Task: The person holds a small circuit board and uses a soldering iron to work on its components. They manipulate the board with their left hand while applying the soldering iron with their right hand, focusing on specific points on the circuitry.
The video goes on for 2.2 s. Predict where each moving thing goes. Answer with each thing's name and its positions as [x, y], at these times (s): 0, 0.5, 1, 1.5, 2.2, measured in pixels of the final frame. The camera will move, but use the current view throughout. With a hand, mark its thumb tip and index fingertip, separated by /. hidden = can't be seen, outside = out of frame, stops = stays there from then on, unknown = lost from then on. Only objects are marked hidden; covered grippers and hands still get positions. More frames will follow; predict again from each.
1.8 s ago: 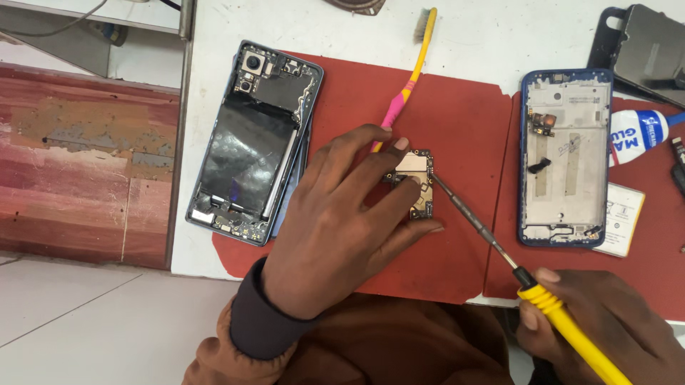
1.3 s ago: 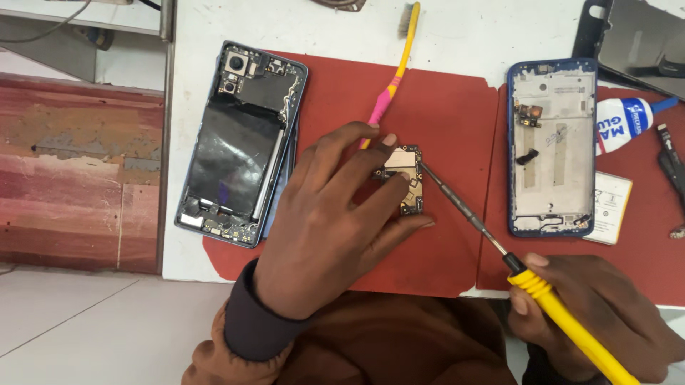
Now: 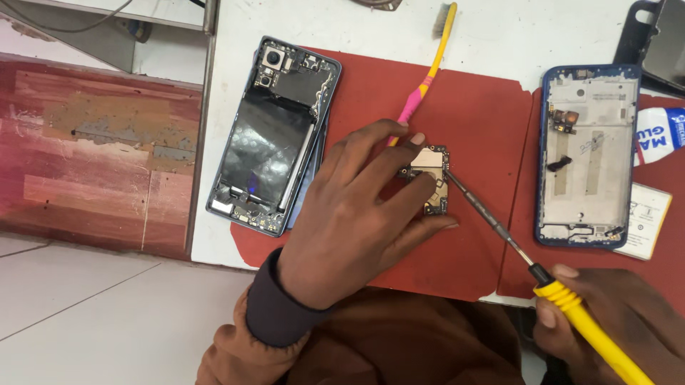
right hand: [541, 292]/[562, 271] [537, 298]/[559, 275] [531, 301]/[558, 282] [536, 299]/[561, 279] [538, 299]/[560, 279]

